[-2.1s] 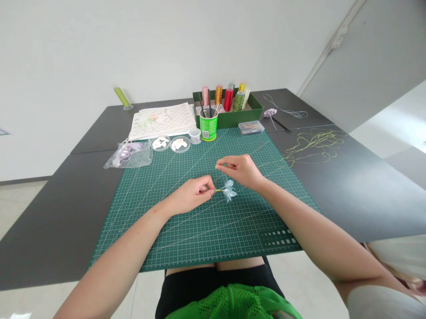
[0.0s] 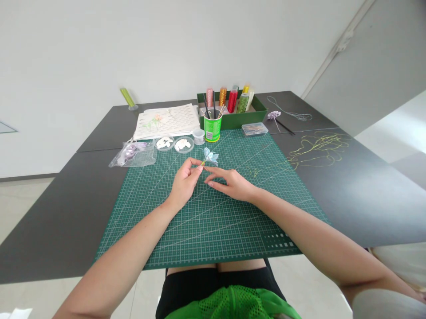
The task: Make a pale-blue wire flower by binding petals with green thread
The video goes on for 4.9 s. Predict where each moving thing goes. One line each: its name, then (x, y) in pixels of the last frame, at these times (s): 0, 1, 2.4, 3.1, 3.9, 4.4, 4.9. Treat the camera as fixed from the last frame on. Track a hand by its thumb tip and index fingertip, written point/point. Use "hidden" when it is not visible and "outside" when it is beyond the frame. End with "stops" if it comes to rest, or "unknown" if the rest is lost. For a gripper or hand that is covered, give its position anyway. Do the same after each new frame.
pale-blue wire flower: (209, 157) (210, 159) (233, 187) (205, 152) (202, 155) (222, 180) (234, 187)
left hand: (202, 165)/(201, 168) (200, 167)/(200, 172) (219, 189)/(213, 194) (194, 162)/(194, 168) (192, 164)/(192, 169) (212, 180)/(210, 186) (222, 189)/(218, 194)
right hand: (209, 183)/(201, 170) (217, 180)/(215, 184) (219, 168)/(215, 169) (214, 179)/(211, 181) (215, 180)/(217, 188) (227, 169)/(224, 175) (227, 162)/(220, 165)

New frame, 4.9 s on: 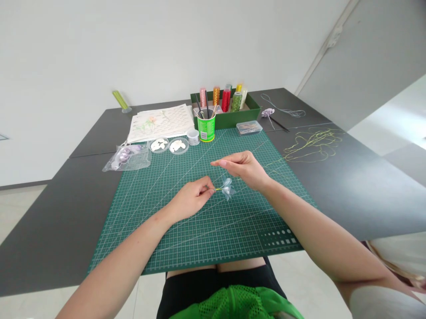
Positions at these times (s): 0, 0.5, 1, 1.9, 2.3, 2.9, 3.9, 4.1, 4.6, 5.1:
pale-blue wire flower: (226, 188) (228, 191) (214, 169) (196, 155) (186, 149) (195, 156) (202, 162) (208, 166) (223, 188) (224, 187)
left hand: (214, 191)/(210, 196) (215, 194)/(209, 199) (203, 178)/(199, 185) (187, 167)/(188, 170) (180, 162)/(180, 165) (188, 167)/(188, 170) (194, 170)/(194, 175) (199, 175)/(198, 181) (212, 191)/(209, 197) (212, 190)/(206, 196)
right hand: (217, 163)/(211, 167) (213, 164)/(209, 166) (210, 171)/(210, 176) (210, 173)/(205, 179) (219, 155)/(220, 161) (201, 178)/(193, 164) (209, 175)/(202, 179) (211, 173)/(203, 174) (214, 165)/(206, 164) (212, 165)/(206, 167)

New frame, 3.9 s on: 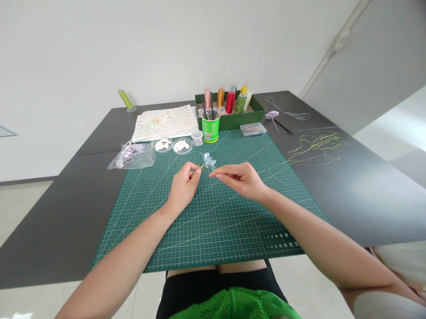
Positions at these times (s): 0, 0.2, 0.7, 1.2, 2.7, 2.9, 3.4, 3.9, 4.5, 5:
pale-blue wire flower: (208, 162) (213, 166) (229, 189) (230, 188) (193, 150) (193, 150) (202, 157) (221, 177) (232, 191) (233, 187)
left hand: (200, 170)/(200, 175) (205, 175)/(203, 181) (217, 191)/(214, 197) (218, 190)/(212, 196) (185, 160)/(185, 166) (185, 160)/(186, 166) (193, 165)/(193, 171) (209, 180)/(207, 185) (219, 193)/(217, 199) (218, 191)/(214, 196)
right hand: (216, 175)/(208, 179) (218, 173)/(210, 175) (220, 166)/(212, 164) (218, 166)/(212, 167) (215, 177)/(213, 182) (215, 179)/(213, 185) (219, 179)/(215, 186) (225, 171)/(218, 175) (222, 165)/(216, 167) (218, 168)/(213, 169)

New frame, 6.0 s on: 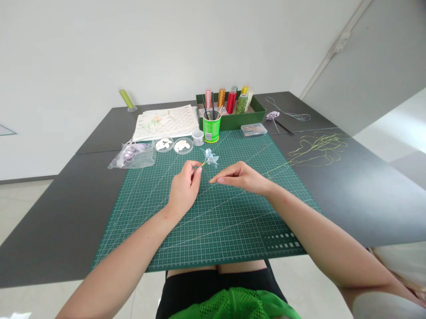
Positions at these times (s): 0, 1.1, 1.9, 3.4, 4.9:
pale-blue wire flower: (210, 158) (205, 156) (215, 164) (222, 166) (224, 176)
left hand: (200, 169)/(201, 169) (198, 166)/(198, 168) (206, 172)/(206, 176) (211, 174)/(209, 178) (213, 180)/(211, 184)
right hand: (216, 182)/(209, 184) (214, 173)/(203, 172) (221, 172)/(217, 176) (217, 177)/(218, 181) (232, 171)/(226, 174)

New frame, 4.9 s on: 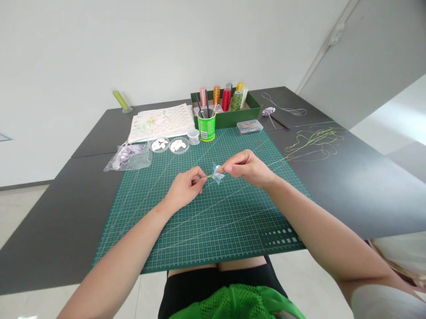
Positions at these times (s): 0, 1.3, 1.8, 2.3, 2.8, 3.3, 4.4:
pale-blue wire flower: (217, 175) (228, 183) (204, 156) (202, 156) (185, 145) (157, 136) (199, 152)
left hand: (206, 179)/(205, 183) (214, 189)/(209, 194) (195, 168)/(193, 173) (194, 166)/(195, 166) (179, 156)/(178, 156) (158, 147)/(156, 146) (191, 162)/(191, 162)
right hand: (223, 169)/(218, 172) (213, 164)/(211, 166) (211, 176)/(210, 179) (211, 177)/(208, 180) (218, 156)/(216, 161) (260, 136)/(260, 137) (199, 174)/(191, 165)

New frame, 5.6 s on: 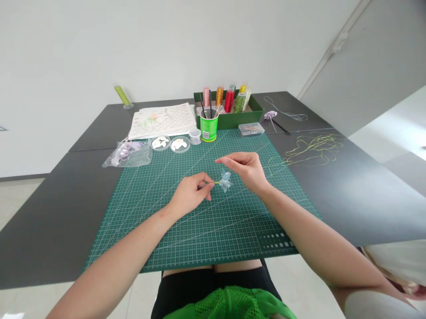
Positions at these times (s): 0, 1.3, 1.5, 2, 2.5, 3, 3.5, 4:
pale-blue wire flower: (224, 182) (209, 160) (208, 158) (208, 161) (207, 161) (198, 153) (200, 155) (216, 166)
left hand: (215, 184)/(214, 189) (197, 169)/(199, 171) (197, 167)/(197, 169) (197, 167)/(197, 170) (196, 167)/(196, 168) (189, 162)/(190, 163) (192, 163)/(192, 164) (206, 174)/(207, 177)
right hand: (220, 160)/(215, 164) (206, 180)/(204, 184) (205, 183)/(203, 186) (214, 162)/(214, 170) (215, 164)/(206, 163) (205, 171)/(204, 179) (209, 178)/(206, 183) (220, 173)/(213, 176)

